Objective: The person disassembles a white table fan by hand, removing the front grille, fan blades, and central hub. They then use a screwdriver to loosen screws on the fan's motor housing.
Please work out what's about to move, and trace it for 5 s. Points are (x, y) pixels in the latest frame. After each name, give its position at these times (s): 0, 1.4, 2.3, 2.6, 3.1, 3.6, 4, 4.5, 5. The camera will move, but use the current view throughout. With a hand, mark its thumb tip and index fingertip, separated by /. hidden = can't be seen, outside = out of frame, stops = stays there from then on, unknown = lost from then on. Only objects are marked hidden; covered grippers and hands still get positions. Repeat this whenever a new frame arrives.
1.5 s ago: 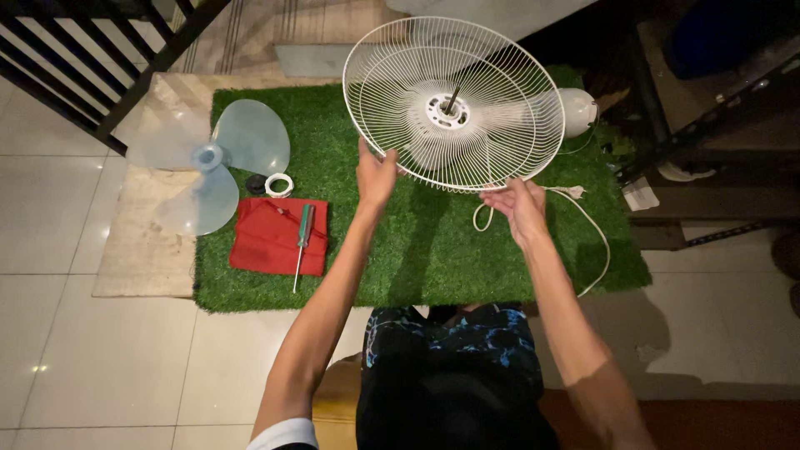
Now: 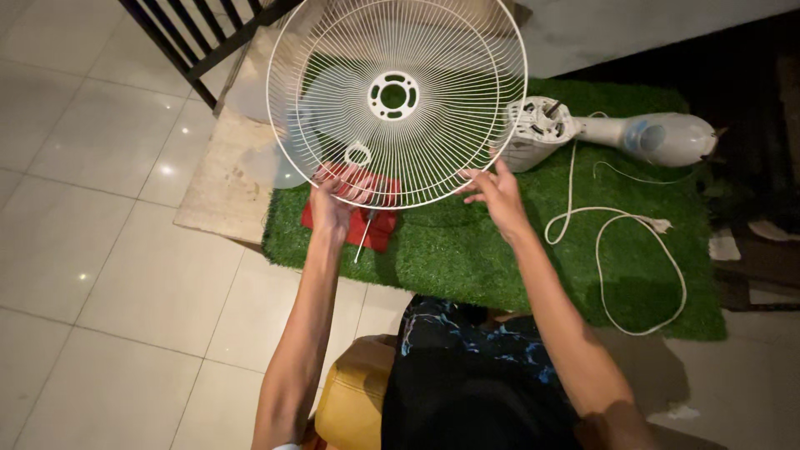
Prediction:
white wire fan grille: (394, 95) (322, 101) (363, 123) (383, 134) (384, 135) (400, 140) (400, 135) (391, 123) (360, 128)
translucent blue fan blade: (298, 121) (298, 121) (298, 121) (298, 121) (298, 121) (298, 121) (287, 128) (248, 116) (119, 114)
left hand: (335, 180)/(330, 163) (304, 160)/(297, 159) (322, 203)/(311, 188) (316, 204)/(312, 185) (294, 170)/(301, 155) (274, 176)/(258, 174) (276, 196)/(258, 200) (237, 198)/(233, 191) (156, 220)/(149, 217)
right hand: (476, 172)/(494, 147) (448, 190)/(456, 171) (478, 169)/(480, 159) (481, 176)/(483, 168) (472, 188)/(471, 180) (464, 200)/(464, 193) (462, 196)/(463, 189) (448, 189)/(450, 181) (421, 184)/(424, 176)

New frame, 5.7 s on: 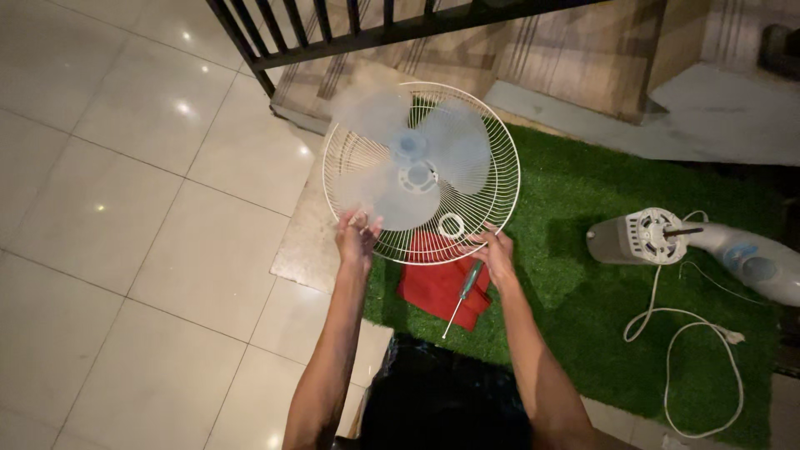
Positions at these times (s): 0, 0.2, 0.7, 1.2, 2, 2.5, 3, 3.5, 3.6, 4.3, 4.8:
white wire fan grille: (420, 175) (417, 173) (415, 172) (412, 170) (425, 163) (437, 162) (435, 161) (436, 160) (433, 158) (430, 164) (429, 171)
translucent blue fan blade: (408, 146) (422, 153) (418, 157) (421, 151) (421, 151) (421, 151) (421, 151) (421, 151) (421, 151) (421, 151) (429, 163)
white plastic ring nut: (451, 225) (451, 225) (451, 225) (451, 225) (451, 225) (475, 225) (499, 225) (523, 225) (543, 227) (560, 230) (551, 210)
black hub cap: hidden hidden hidden hidden hidden hidden hidden (509, 206) (531, 207) (550, 212) (544, 188)
left hand: (361, 219)/(355, 209) (374, 219)/(369, 211) (372, 220)/(367, 211) (378, 232)/(364, 218) (433, 254)/(436, 241) (439, 243)/(437, 238) (438, 241)/(437, 237) (435, 246)/(438, 239) (432, 247)/(437, 241) (437, 238)/(436, 236) (437, 230)/(443, 198)
right hand: (485, 231)/(483, 220) (483, 228)/(481, 219) (479, 226)/(479, 221) (491, 226)/(477, 218) (477, 231)/(477, 206) (452, 228)/(442, 201) (453, 237)/(437, 214) (512, 234)/(506, 217) (529, 234)/(525, 214) (546, 237)/(543, 217) (536, 215)/(535, 192)

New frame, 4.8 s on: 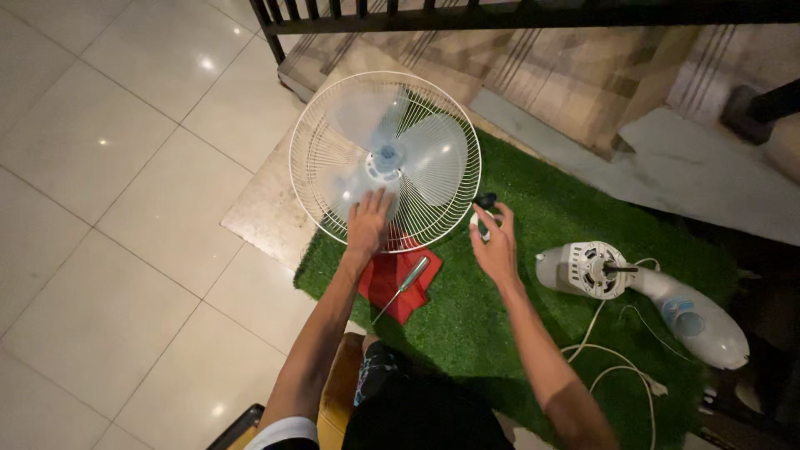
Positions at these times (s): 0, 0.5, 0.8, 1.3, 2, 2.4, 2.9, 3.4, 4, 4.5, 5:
white plastic ring nut: (481, 222) (429, 195) (419, 202) (399, 169) (384, 163) stops
black hub cap: (485, 202) (430, 174) (417, 186) hidden hidden (416, 191) (403, 167) (378, 162) (380, 155) stops
left hand: (380, 223)/(391, 193) (371, 232)/(383, 200) (381, 229)/(383, 197) (383, 229)/(385, 200) (382, 227)/(383, 202) (380, 216)/(380, 194) (378, 218)/(379, 194) (379, 220)/(379, 197) (387, 209)/(384, 197) (429, 230)/(432, 221) (434, 275)/(436, 260)
right hand: (472, 227)/(475, 205) (420, 199)/(420, 179) (409, 206)/(408, 188) (390, 178)/(397, 154) (383, 171)/(389, 147) (412, 200)/(417, 174) (397, 174)/(403, 155) (375, 170)/(377, 149) (404, 183)/(410, 162) (463, 229)/(473, 214) (501, 292)/(510, 278)

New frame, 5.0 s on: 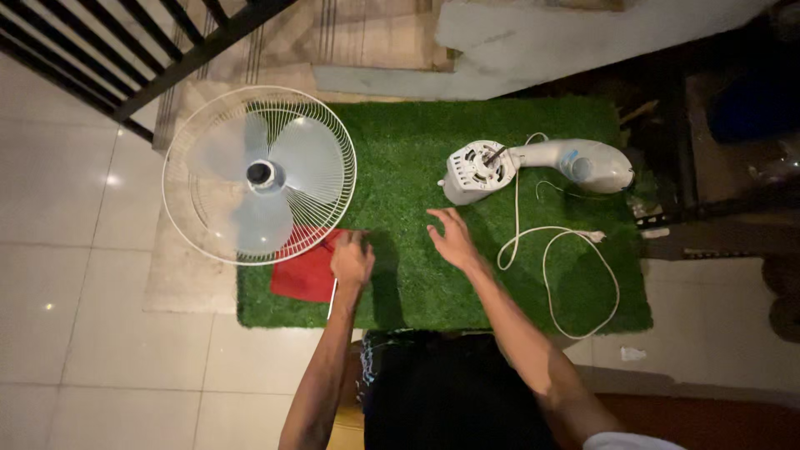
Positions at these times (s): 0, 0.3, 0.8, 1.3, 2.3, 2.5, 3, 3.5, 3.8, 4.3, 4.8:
green-handled screwdriver: (336, 283) (347, 270) (355, 271) (438, 244) (578, 181) (587, 165) (606, 176) (620, 174) (624, 158) stops
white fan motor body with cord: (532, 155) (532, 155) (532, 155) (532, 155) (542, 148) (541, 150) (542, 157) (549, 161) (546, 162) (546, 156) (547, 152)
left hand: (369, 246)/(364, 233) (357, 269)/(342, 252) (357, 270)/(344, 263) (434, 245)/(428, 233) (528, 157)/(524, 138) (521, 170)/(528, 156) (522, 186)/(497, 147) (527, 192)/(496, 144) (509, 191)/(503, 144) (512, 178)/(511, 142) (516, 177)/(511, 142)
right hand: (429, 227)/(430, 211) (441, 243)/(439, 226) (447, 247)/(441, 230) (459, 231)/(459, 213) (587, 162)/(576, 159) (599, 163)/(591, 157) (630, 181)/(625, 173) (626, 198)/(624, 188) (628, 177)/(622, 165) (626, 162)/(619, 152) (614, 163)/(607, 152)

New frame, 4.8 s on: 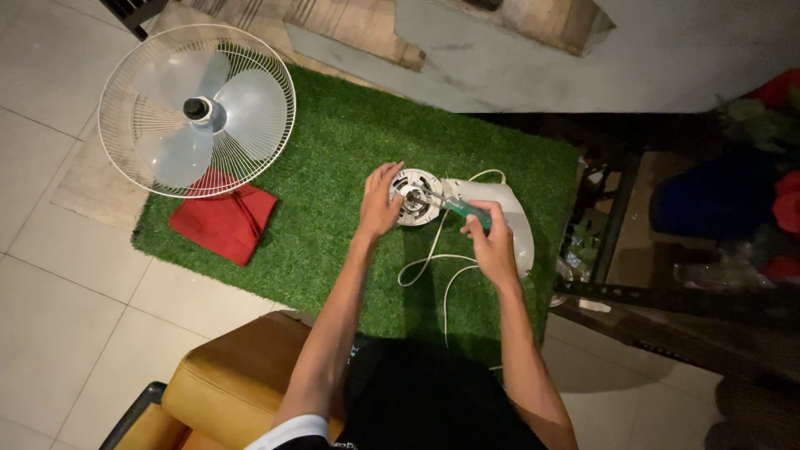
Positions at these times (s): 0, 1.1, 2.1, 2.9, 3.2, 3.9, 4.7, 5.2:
green-handled screwdriver: (448, 202) (446, 195) (425, 178) stops
left hand: (397, 200)/(400, 164) (396, 197)/(400, 163) (388, 174)/(390, 161) (390, 173)/(392, 160) (394, 179)/(393, 166) (412, 194)/(399, 168) (408, 192)/(407, 177) (405, 187)/(405, 171)
right hand: (469, 216)/(470, 204) (467, 204)/(471, 197) (426, 182)/(443, 174) (433, 184)/(441, 178) (429, 179)/(445, 171) (432, 184)/(446, 182) (436, 187)/(447, 190) (435, 193)/(435, 173)

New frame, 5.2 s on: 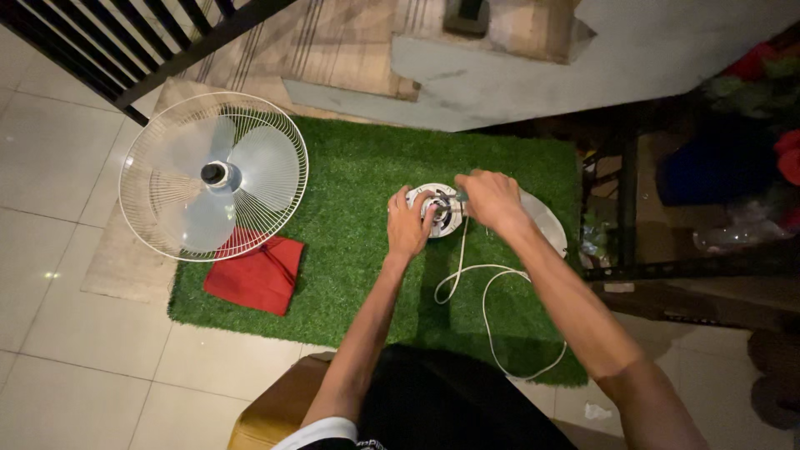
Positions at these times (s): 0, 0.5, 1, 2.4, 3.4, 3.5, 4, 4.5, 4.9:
right hand: (466, 207)/(463, 188) (464, 192)/(458, 184) (468, 202)/(481, 202) (486, 207)/(473, 193) (473, 203)/(473, 191) (466, 200)/(481, 198) (470, 200)/(479, 198) (471, 203)/(474, 190) (478, 204)/(469, 189)

